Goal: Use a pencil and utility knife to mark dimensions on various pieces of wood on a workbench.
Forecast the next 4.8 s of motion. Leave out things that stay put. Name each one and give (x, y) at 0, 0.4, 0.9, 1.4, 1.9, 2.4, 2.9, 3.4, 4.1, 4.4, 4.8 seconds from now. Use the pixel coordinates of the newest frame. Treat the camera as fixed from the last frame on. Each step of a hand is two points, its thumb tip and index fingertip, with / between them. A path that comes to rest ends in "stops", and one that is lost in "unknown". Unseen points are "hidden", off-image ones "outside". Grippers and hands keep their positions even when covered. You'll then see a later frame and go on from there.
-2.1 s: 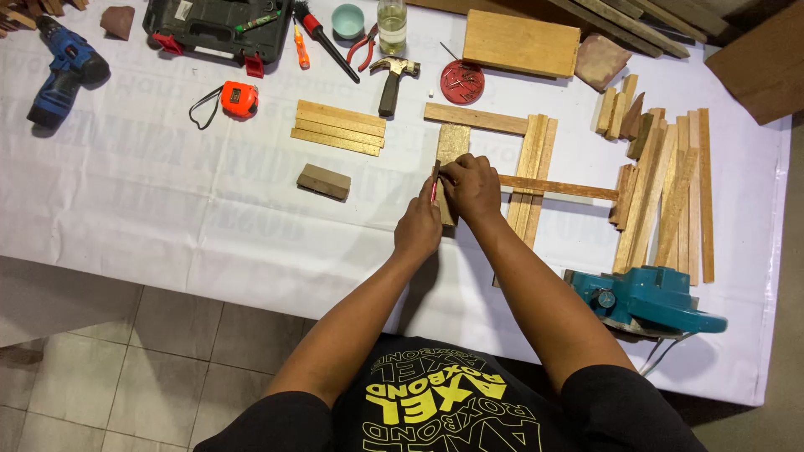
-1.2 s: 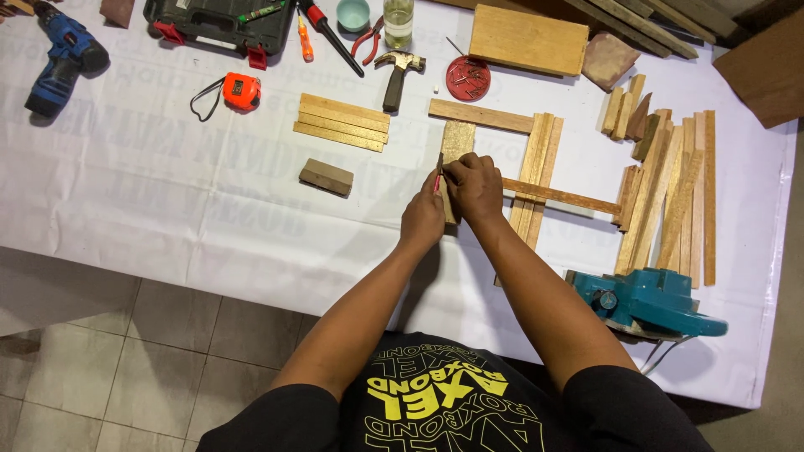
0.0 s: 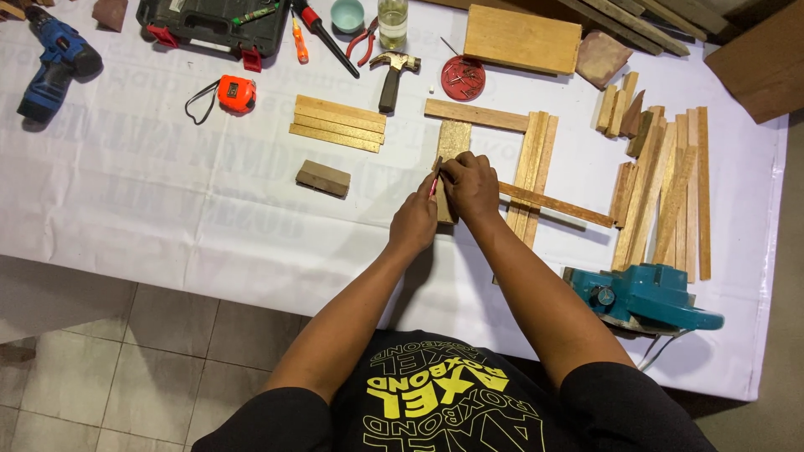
pink utility knife: (433, 187) (432, 188) (424, 187) (431, 185) (425, 155) (424, 158) (485, 186) (470, 246) (466, 262) stops
long thin wooden strip: (526, 196) (526, 196) (527, 195) (527, 195) (526, 195) (522, 198) (519, 199) (519, 199) (519, 199) (504, 211) (458, 184)
left hand: (433, 198)/(431, 171) (433, 200)/(430, 174) (424, 193)/(421, 174) (430, 196)/(432, 170) (439, 165)/(420, 139) (430, 166)/(421, 142) (488, 192)/(484, 170) (478, 238)/(473, 222) (477, 226)/(485, 214) (483, 206)/(487, 198) (447, 185)/(451, 178)
right hand: (444, 174)/(444, 171) (443, 173)/(444, 170) (444, 174)/(445, 170) (444, 174)/(446, 168) (444, 174)/(448, 171) (463, 191)/(466, 178) (486, 177)/(482, 192) (475, 230)/(472, 232) (490, 224)/(495, 225) (514, 221)/(518, 203) (503, 208)/(511, 195)

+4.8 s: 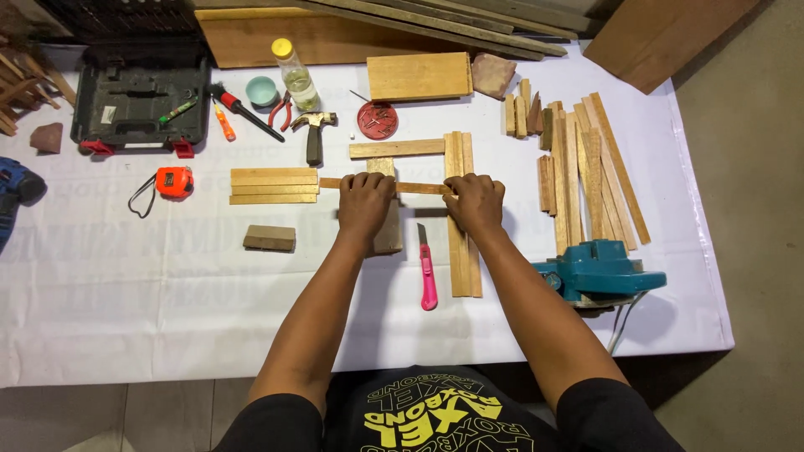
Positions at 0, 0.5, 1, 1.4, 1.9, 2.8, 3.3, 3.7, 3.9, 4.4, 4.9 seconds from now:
pink utility knife: (427, 267) (427, 267) (427, 267) (427, 267) (427, 267) (432, 253) (428, 242) (415, 209) (411, 203) (407, 199) (405, 198)
long thin wooden strip: (397, 187) (286, 208) (277, 212) (305, 193) (322, 194) (321, 201) (321, 201) (315, 200) (316, 197) stops
left hand: (388, 191)/(389, 183) (314, 209)/(317, 197) (302, 214)/(297, 194) (337, 192)/(340, 183) (355, 188)/(353, 186) (424, 250)/(425, 242) (418, 250)/(423, 243) (392, 198)/(391, 177) (389, 189)/(387, 181) (391, 177)/(381, 170) (394, 180)/(387, 178)
right hand: (446, 198)/(449, 185) (365, 204)/(369, 188) (356, 197)/(364, 178) (389, 186)/(388, 176) (400, 185)/(408, 191) (433, 244)/(438, 236) (430, 244)/(435, 225) (409, 210)/(417, 195) (404, 204)/(413, 189) (402, 203)/(410, 183) (403, 205)/(409, 183)

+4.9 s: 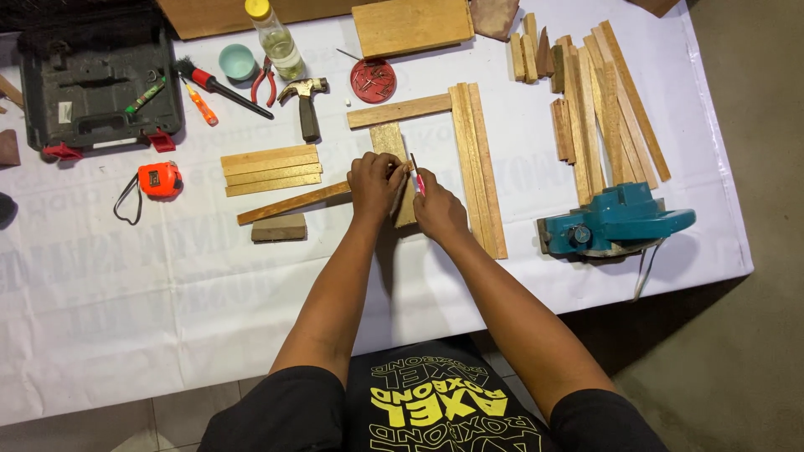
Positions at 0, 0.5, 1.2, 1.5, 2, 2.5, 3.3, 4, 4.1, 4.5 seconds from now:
left hand: (406, 168)/(398, 166) (410, 171)/(406, 163) (410, 174)/(407, 164) (411, 174)/(407, 163) (410, 173)/(405, 160) (405, 160)/(402, 149) (408, 165)/(403, 158) stops

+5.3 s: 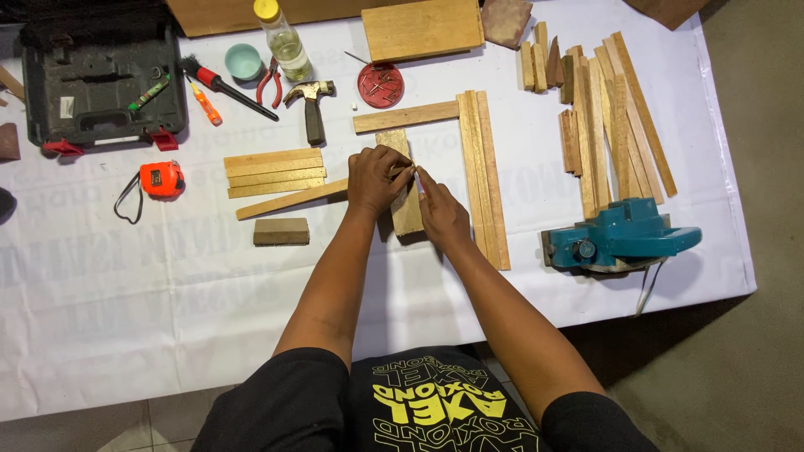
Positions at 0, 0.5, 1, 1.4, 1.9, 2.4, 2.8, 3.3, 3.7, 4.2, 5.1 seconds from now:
pink utility knife: (422, 192) (423, 187) (425, 214) (423, 258) stops
long thin wooden strip: (325, 190) (324, 189) (319, 195) (323, 211) (233, 229) (130, 277) (95, 286) (87, 277) (95, 272) (81, 283) (81, 283)
left hand: (413, 170)/(406, 165) (413, 169)/(404, 165) (404, 180)/(402, 162) (356, 210)/(355, 184) (283, 220)/(278, 203) (184, 264)/(177, 247) (147, 273)/(138, 256) (126, 273)/(126, 256) (136, 270)/(135, 250) (208, 261)/(195, 232) (371, 258)/(370, 234)
right hand: (421, 199)/(421, 167) (422, 193)/(423, 162) (424, 206)/(423, 185) (403, 192)/(399, 168) (341, 211)/(337, 194) (245, 245)/(236, 232) (204, 256)/(199, 249) (206, 248)/(202, 241) (205, 245)/(204, 238) (234, 254)/(231, 236) (385, 253)/(388, 236)

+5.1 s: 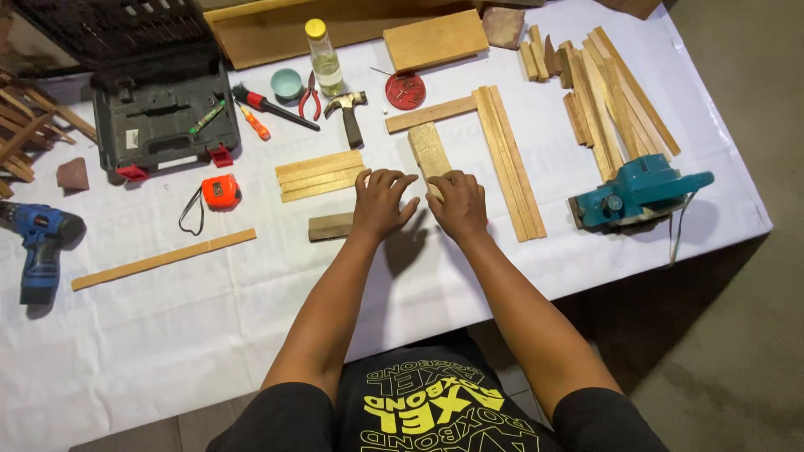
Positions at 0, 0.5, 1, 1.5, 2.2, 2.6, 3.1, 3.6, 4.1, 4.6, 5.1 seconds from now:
pink utility knife: (462, 196) (462, 196) (462, 196) (462, 196) (462, 196) (462, 196) (462, 196) (462, 196) (462, 196) (440, 190) (442, 190)
long thin wooden strip: (516, 161) (516, 161) (516, 161) (497, 142) (495, 137) (492, 135) (444, 152) (370, 168) (347, 182) (345, 177) (350, 175)
left hand: (416, 201)/(414, 178) (472, 172)/(474, 150) (485, 151)/(478, 139) (483, 152)/(481, 141) (497, 149)/(484, 130) (481, 152)/(479, 134) (449, 161)/(448, 144) (388, 171)/(389, 160) (368, 187)/(365, 177) (420, 170)/(418, 154) (419, 166)/(419, 155)
right hand: (428, 196)/(430, 180) (478, 169)/(481, 153) (488, 150)/(490, 139) (485, 148)/(490, 137) (484, 138)/(485, 133) (493, 137)/(491, 136) (480, 136)/(478, 144) (446, 147)/(449, 147) (428, 159)/(430, 163) (438, 175)/(443, 169) (437, 187)/(439, 178)

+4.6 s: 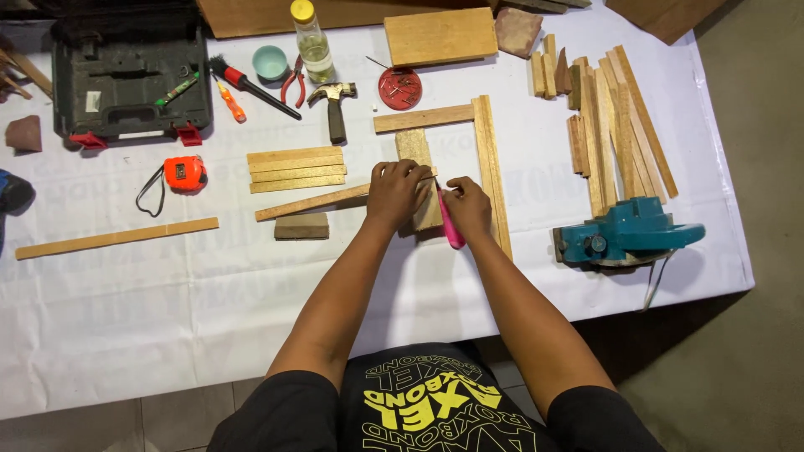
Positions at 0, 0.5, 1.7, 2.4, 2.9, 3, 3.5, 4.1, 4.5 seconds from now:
pink utility knife: (446, 215) (445, 214) (453, 199) (446, 193) (450, 190) (450, 190) (450, 190) (448, 184) (447, 183)
left hand: (426, 188)/(426, 171) (426, 183)/(426, 171) (431, 187)/(429, 174) (434, 179)/(430, 174) (443, 171)/(434, 168) stops

